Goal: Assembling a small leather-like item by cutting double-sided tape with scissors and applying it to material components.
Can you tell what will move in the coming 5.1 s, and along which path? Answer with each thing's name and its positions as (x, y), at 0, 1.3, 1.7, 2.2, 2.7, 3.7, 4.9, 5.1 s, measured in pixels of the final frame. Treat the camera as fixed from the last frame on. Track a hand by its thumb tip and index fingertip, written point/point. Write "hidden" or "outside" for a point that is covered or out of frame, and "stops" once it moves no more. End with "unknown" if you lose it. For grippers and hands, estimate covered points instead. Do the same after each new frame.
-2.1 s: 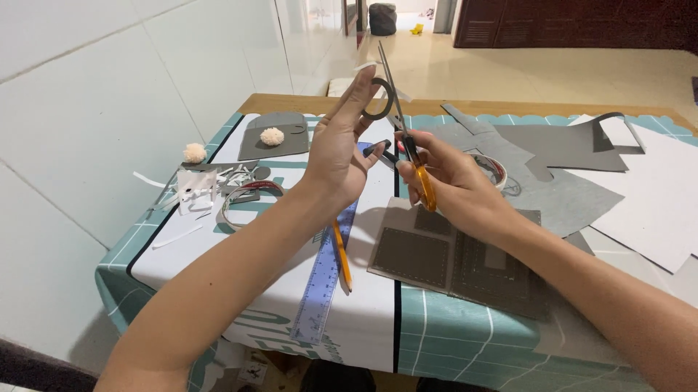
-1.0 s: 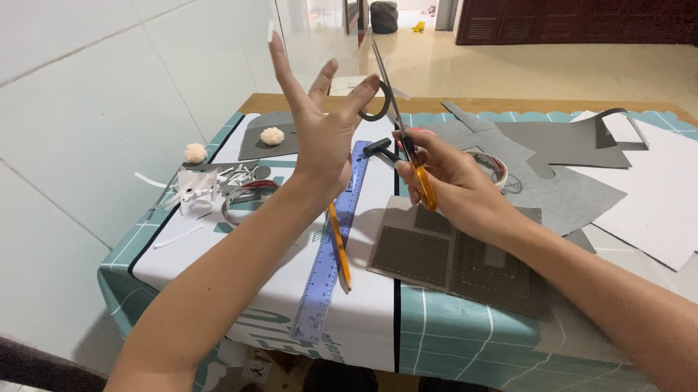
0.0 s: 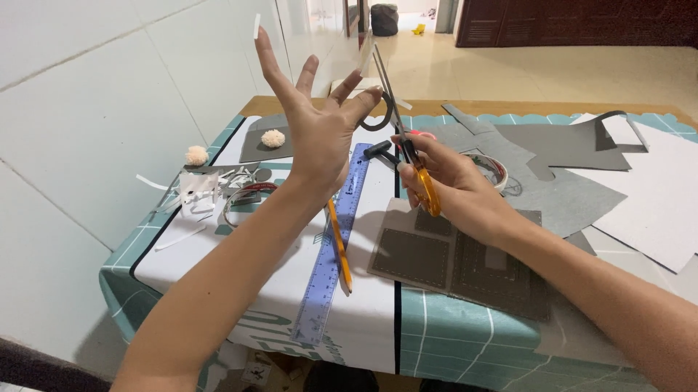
large scissors with orange and black handles: (404, 138) (407, 141) (407, 140) (416, 130) (456, 182) (432, 189) (448, 187) (448, 187)
gray leather-like ring: (375, 110) (367, 107) (366, 109) (347, 100) (352, 112) (366, 118) (416, 145) (422, 140)
short white strip of double-sided tape: (256, 26) (263, 25) (265, 31) (249, 34) (267, 38) (288, 34) (374, 36) (376, 39)
short white strip of double-sided tape: (366, 58) (362, 55) (361, 62) (336, 56) (343, 72) (368, 85) (445, 97) (441, 97)
left hand: (378, 96)/(265, 33) (367, 90)/(270, 31) (365, 94)/(272, 35) (346, 86)/(254, 39) (353, 97)/(274, 44) (367, 104)/(293, 40) (415, 136)/(374, 45) (415, 134)/(377, 49)
right hand: (405, 169)/(387, 141) (403, 169)/(391, 140) (403, 172)/(396, 135) (433, 161)/(415, 141) (496, 184)/(453, 178) (442, 181)/(435, 188) (421, 156)/(415, 144) (422, 152)/(415, 144)

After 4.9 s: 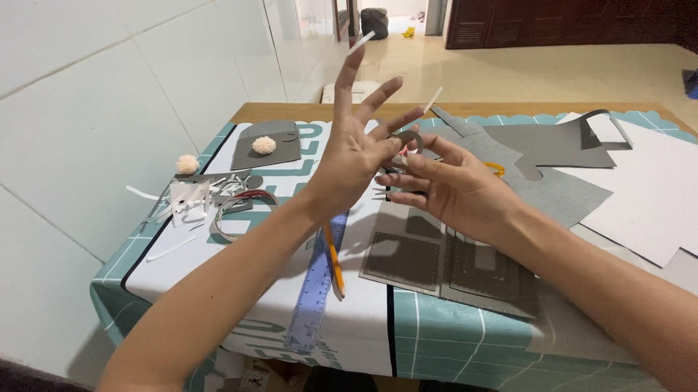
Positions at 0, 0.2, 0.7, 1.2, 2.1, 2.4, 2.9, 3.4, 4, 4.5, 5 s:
gray leather-like ring: (406, 148) (412, 143) (372, 111) (431, 136) (401, 155) (404, 161) (403, 170) (403, 170) (402, 170) (401, 167) (408, 136)
short white strip of double-sided tape: (361, 42) (363, 46) (379, 62) (394, 78) (401, 101) (401, 105) (405, 114) (403, 114) (403, 115) (402, 114) (393, 96)
short white strip of double-sided tape: (433, 100) (428, 101) (423, 138) (420, 140) (396, 173) (395, 176) (394, 183) (391, 182) (390, 182) (391, 179) (400, 149)
left hand: (405, 139)/(361, 51) (405, 137)/(364, 55) (383, 99)/(378, 95) (414, 141)/(397, 84) (399, 165)/(395, 104) (397, 167)/(397, 109) (395, 167)/(401, 115) (393, 167)/(401, 116) (391, 163)/(400, 115) (391, 163)/(397, 114) (397, 142)/(390, 95)
right hand: (411, 159)/(406, 148) (412, 155)/(405, 147) (433, 131)/(429, 129) (435, 130)/(432, 135) (425, 174)/(410, 179) (429, 175)/(416, 179) (419, 191)/(408, 194) (417, 192)/(411, 199) (416, 192)/(409, 197) (419, 188)/(412, 191) (443, 144)/(431, 124)

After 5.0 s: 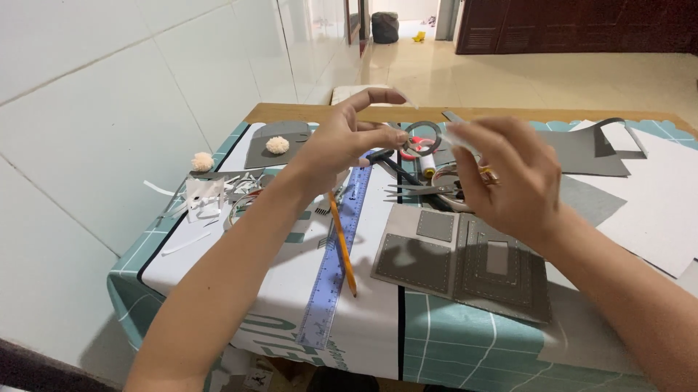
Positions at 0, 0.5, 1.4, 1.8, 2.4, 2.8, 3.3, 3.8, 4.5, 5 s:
gray leather-like ring: (423, 138) (422, 133) (426, 168) (436, 151) (437, 156) (437, 154) (436, 155) (437, 158) (430, 137) (434, 132)
short white strip of double-sided tape: (409, 99) (405, 101) (422, 132) (427, 118) (427, 112) (424, 109) (430, 110) (431, 116) (393, 111) (393, 112)
short white strip of double-sided tape: (414, 151) (416, 159) (418, 173) (427, 162) (428, 168) (427, 166) (427, 169) hidden hidden hidden
left hand: (412, 144)/(406, 98) (413, 138)/(407, 99) (410, 168)/(421, 128) (425, 158)/(425, 117) (424, 159)/(432, 103) (424, 159)/(428, 99) (428, 163)/(433, 102) (427, 169)/(433, 113) (421, 144)/(392, 110) (425, 142)/(389, 113)
right hand: (458, 147)/(448, 127) (460, 162)/(460, 162) (432, 186)/(426, 186) (437, 169)/(429, 165) (436, 172)/(428, 174) (434, 168)/(426, 170) (436, 173)/(428, 171) (436, 178)/(426, 174) (437, 147)/(429, 156) (434, 153)/(428, 165)

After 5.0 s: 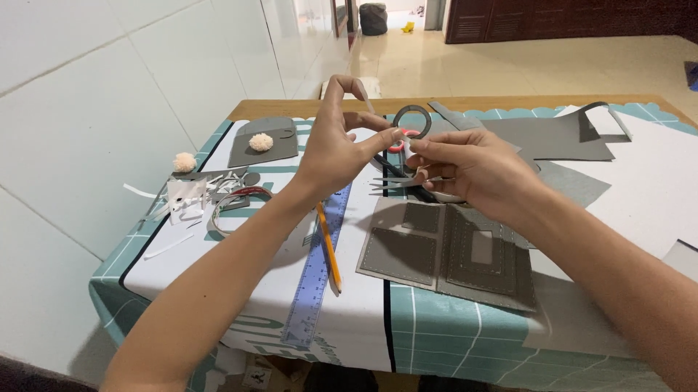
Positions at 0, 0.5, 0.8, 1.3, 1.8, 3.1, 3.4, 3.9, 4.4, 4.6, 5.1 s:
short white strip of double-sided tape: (369, 103) (362, 99) (371, 104) (374, 106) (375, 106) (372, 106) (370, 108) (374, 109) (373, 111) (362, 111) (383, 86)
short white strip of double-sided tape: hidden (400, 135) (405, 138) (407, 138) hidden (411, 133) (417, 136) (414, 140) (411, 144) (409, 134) (413, 133)
left hand: (403, 133)/(365, 105) (396, 128)/(359, 100) (399, 132)/(367, 103) (401, 134)/(371, 105) (402, 135)/(373, 104) (404, 133)/(368, 107) (407, 136)/(369, 109) (408, 136)/(371, 109) (404, 146)/(379, 103) (397, 140)/(370, 102) (401, 135)/(375, 84)
right hand: (413, 144)/(408, 156) (409, 143)/(405, 152) (411, 139)/(414, 153) (411, 140)/(413, 154) (412, 138)/(415, 152) (419, 130)/(409, 142) (430, 118)/(415, 146) (413, 137)/(406, 145) (413, 147)/(407, 146) (423, 128)/(414, 134) (422, 137)/(414, 143)

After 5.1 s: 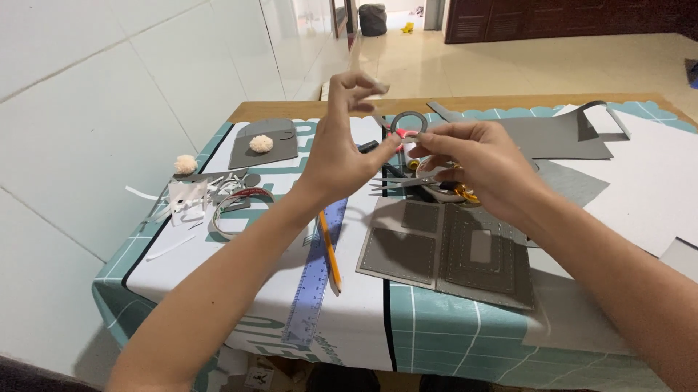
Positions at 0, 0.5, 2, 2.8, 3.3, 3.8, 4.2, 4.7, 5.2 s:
large scissors with orange and black handles: (426, 182) (426, 182) (435, 181) (423, 133) (430, 119) (405, 144) stops
gray leather-like ring: (409, 126) (406, 138) (396, 207) (401, 184) (395, 135) (369, 119) (371, 124) (368, 124) (365, 124)
short white strip of double-sided tape: (382, 87) (397, 98) hidden (372, 114) (374, 100) (341, 82) (341, 86) (337, 87) (333, 88)
short white strip of double-sided tape: (412, 134) (409, 138) hidden hidden hidden (382, 92) stops
left hand: (400, 136)/(374, 85) (405, 144)/(395, 99) (382, 192)/(389, 163) (399, 175)/(384, 126) (399, 134)/(378, 96) (364, 110)/(338, 82) (363, 116)/(340, 84) (365, 114)/(337, 85) (362, 116)/(332, 84)
right hand: (420, 138)/(412, 143) (427, 134)/(406, 150) (480, 189)/(437, 157) (409, 179)/(409, 146) (416, 143)/(417, 125) (399, 162)/(387, 153) (397, 166)/(381, 144) (396, 172)/(386, 152) (396, 176)/(384, 145)

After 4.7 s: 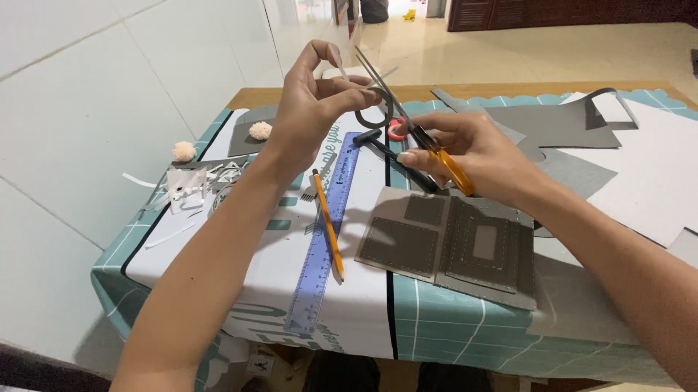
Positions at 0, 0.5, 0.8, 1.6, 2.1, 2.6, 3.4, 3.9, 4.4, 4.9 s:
large scissors with orange and black handles: (412, 128) (412, 129) (411, 130) (433, 120) (458, 163) (455, 174) stops
gray leather-like ring: (373, 108) (370, 108) (368, 109) (368, 117) (360, 123) (369, 126) (401, 135) (405, 124) (408, 100) (415, 101)
short white strip of double-sided tape: (341, 69) (337, 70) (336, 71) (339, 78) (348, 84) (370, 80) hidden hidden (401, 56) (390, 30)
left hand: (371, 97)/(341, 66) (367, 100)/(336, 66) (366, 100)/(336, 66) (367, 105)/(338, 76) (361, 119)/(343, 86) (363, 123)/(367, 85) (389, 136)/(416, 89) (391, 131)/(414, 83) (394, 111)/(390, 63) (405, 120)/(377, 43)
right hand: (402, 157)/(391, 138) (402, 161)/(390, 130) (400, 162)/(389, 131) (419, 159)/(431, 111) (503, 170)/(462, 150) (503, 159)/(483, 144) (442, 169)/(439, 173) (449, 121)/(437, 119) (444, 116)/(432, 120) (433, 110)/(424, 108)

